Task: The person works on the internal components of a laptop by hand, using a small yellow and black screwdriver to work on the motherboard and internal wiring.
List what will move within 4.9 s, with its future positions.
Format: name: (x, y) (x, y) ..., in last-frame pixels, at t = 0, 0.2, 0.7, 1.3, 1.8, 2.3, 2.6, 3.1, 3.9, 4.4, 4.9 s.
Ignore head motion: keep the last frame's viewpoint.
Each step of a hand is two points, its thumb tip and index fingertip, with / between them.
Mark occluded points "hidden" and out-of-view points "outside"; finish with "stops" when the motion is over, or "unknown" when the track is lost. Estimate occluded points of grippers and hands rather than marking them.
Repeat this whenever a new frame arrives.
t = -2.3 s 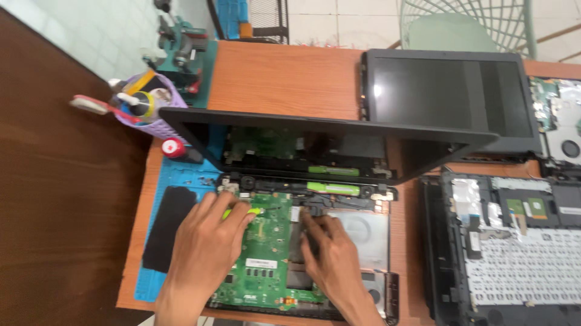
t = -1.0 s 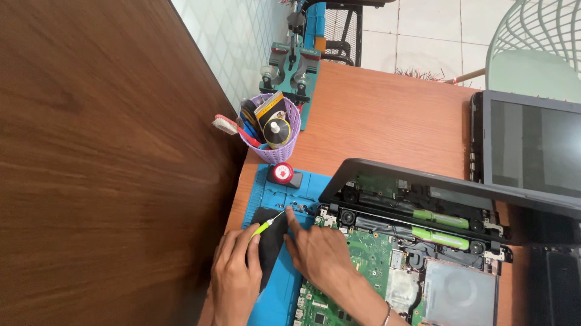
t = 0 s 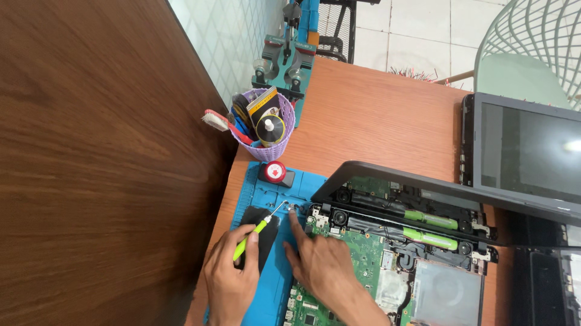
yellow and black screwdriver: (254, 233) (252, 229) (252, 232) (256, 224) (265, 227) (268, 227) (266, 227) (253, 226) (250, 224) (249, 224) (244, 222)
left hand: (255, 235)/(251, 227) (251, 234)/(246, 226) (256, 234)/(247, 228) (258, 227)/(254, 217) (266, 229)/(262, 220) (271, 229)/(266, 220) (267, 228)/(263, 220) (249, 228)/(251, 219) (242, 226)/(245, 219) stops
right hand: (288, 247)/(294, 210) (289, 248)/(299, 211) (286, 247)/(295, 208) (291, 261)/(299, 221) (291, 261)/(300, 222) (291, 264)/(298, 225) (296, 263)/(297, 233) (304, 224)/(306, 208) (297, 218)/(298, 210) (295, 213)/(297, 210) (297, 212)/(296, 202)

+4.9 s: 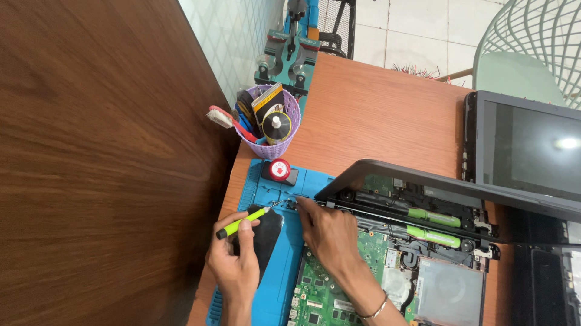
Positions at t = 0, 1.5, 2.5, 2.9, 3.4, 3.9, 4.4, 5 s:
yellow and black screwdriver: (247, 219) (253, 228) (344, 286) (367, 291) (378, 281) (393, 268) (394, 262) (422, 270)
left hand: (246, 223)/(245, 213) (246, 227)/(248, 222) (339, 282)/(338, 278) (363, 287)/(360, 282) (381, 279)/(375, 272) (397, 266)/(391, 261) (401, 261)/(394, 258) (430, 274)/(423, 267)
right hand: (300, 209)/(299, 199) (302, 228)/(302, 211) (386, 295)/(382, 286) (399, 298)/(395, 288) (402, 295)/(402, 268) (406, 294)/(402, 268) (400, 301)/(396, 270) (402, 298)/(397, 268)

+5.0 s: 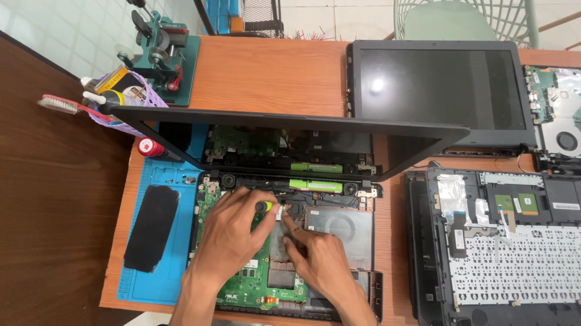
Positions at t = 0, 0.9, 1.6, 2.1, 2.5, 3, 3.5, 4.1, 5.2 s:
yellow and black screwdriver: (267, 206) (268, 206) (268, 207) (267, 207) (267, 207) (269, 206) (268, 207) (267, 207) (259, 218)
left hand: (275, 210)/(268, 204) (277, 210)/(270, 205) (277, 210)/(269, 206) (276, 210)/(269, 206) (276, 210)/(268, 206) (277, 210)/(269, 205) (278, 210)/(270, 206) (276, 210)/(268, 206) (266, 217)/(258, 214)

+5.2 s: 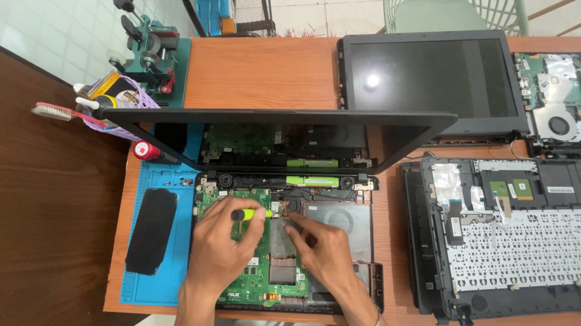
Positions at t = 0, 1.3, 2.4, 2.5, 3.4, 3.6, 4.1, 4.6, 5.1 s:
yellow and black screwdriver: (255, 214) (139, 233) (122, 217) (122, 217) (130, 215) (132, 213) (131, 218) (148, 228) (171, 236)
left hand: (262, 212)/(254, 210) (131, 232)/(136, 228) (118, 219)/(118, 214) (120, 219)/(119, 214) (128, 216)/(127, 210) (134, 213)/(130, 207) (125, 219)/(126, 214) (136, 226)/(143, 221) (165, 230)/(170, 229)
right hand: (289, 230)/(291, 214) (219, 220)/(219, 209) (188, 199)/(195, 179) (184, 203)/(198, 180) (177, 218)/(185, 184) (177, 218)/(186, 186) (174, 212)/(179, 192) (189, 217)/(191, 207) (226, 228)/(227, 221)

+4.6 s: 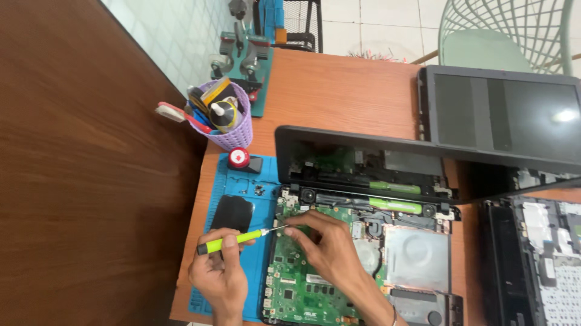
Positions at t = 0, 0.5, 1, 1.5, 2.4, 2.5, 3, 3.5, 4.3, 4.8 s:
yellow and black screwdriver: (241, 238) (277, 251) (325, 256) (356, 258) (354, 228) (355, 228) (357, 227) stops
left hand: (231, 235)/(235, 231) (274, 244)/(275, 243) (325, 250)/(321, 249) (362, 255)/(352, 252) (363, 227)/(355, 224) (363, 226)/(354, 223) (364, 225)/(357, 220) (367, 226)/(358, 222) stops
right hand: (287, 232)/(285, 221) (325, 247)/(322, 239) (360, 259)/(357, 249) (373, 262)/(369, 248) (373, 256)/(367, 236) stops

